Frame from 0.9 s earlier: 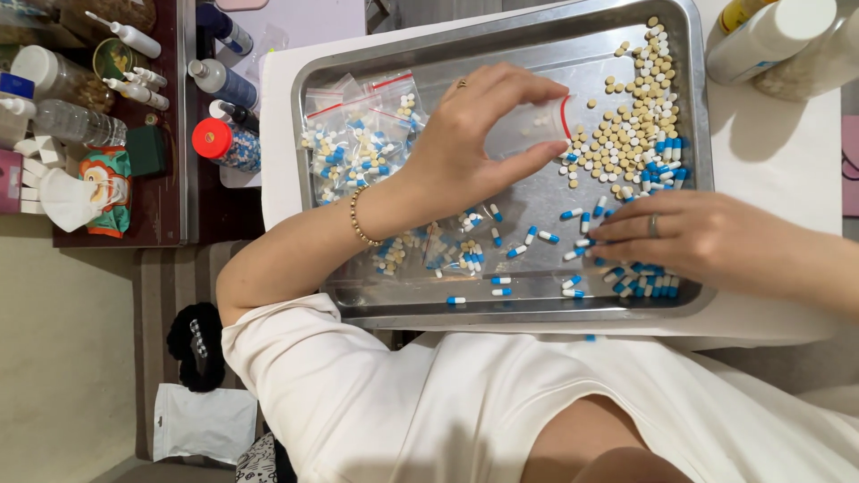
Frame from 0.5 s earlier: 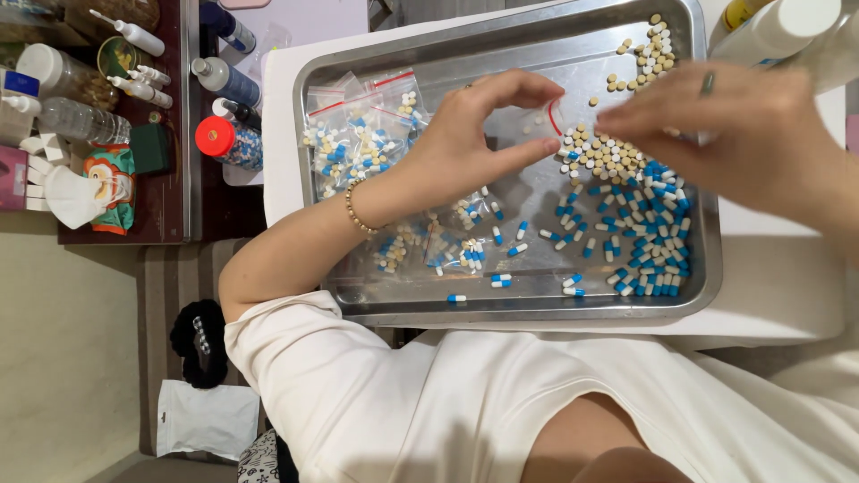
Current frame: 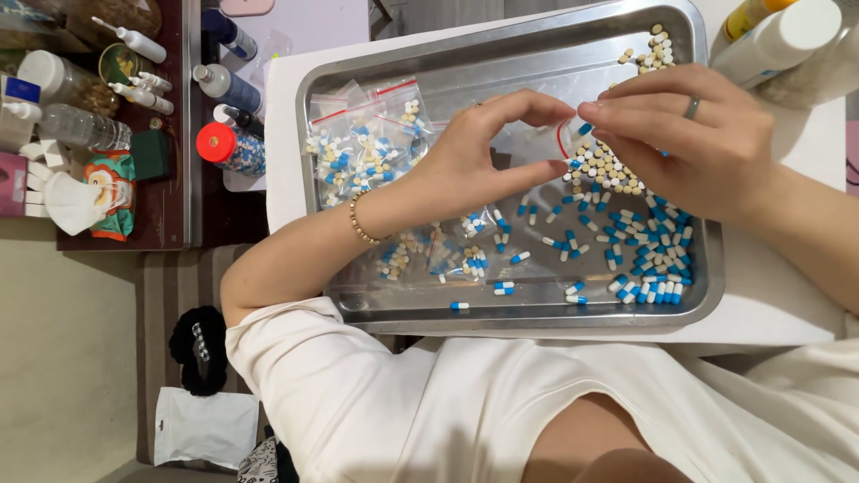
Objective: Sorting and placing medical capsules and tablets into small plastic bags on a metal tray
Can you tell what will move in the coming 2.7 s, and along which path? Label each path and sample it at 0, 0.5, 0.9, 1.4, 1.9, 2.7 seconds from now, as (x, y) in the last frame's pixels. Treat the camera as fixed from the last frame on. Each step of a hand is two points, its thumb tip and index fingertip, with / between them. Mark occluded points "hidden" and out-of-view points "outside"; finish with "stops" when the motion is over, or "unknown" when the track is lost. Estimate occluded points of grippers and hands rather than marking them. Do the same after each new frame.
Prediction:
small clear zip bag with red seal: (540, 144) (515, 106) (517, 113) (522, 123) (537, 145) (526, 132)
blue and white capsule: (582, 131) (532, 131) (495, 130) (501, 140) (512, 149) (501, 142)
left hand: (565, 168)/(572, 117) (541, 119)/(536, 74) (544, 129)/(540, 81) (551, 142)/(550, 96) (562, 169)/(567, 123) (549, 152)/(547, 109)
right hand: (603, 119)/(588, 114) (538, 255)/(492, 227) (578, 219)/(545, 216) (589, 205)/(560, 206) (605, 143)/(597, 142) (580, 171)/(567, 157)

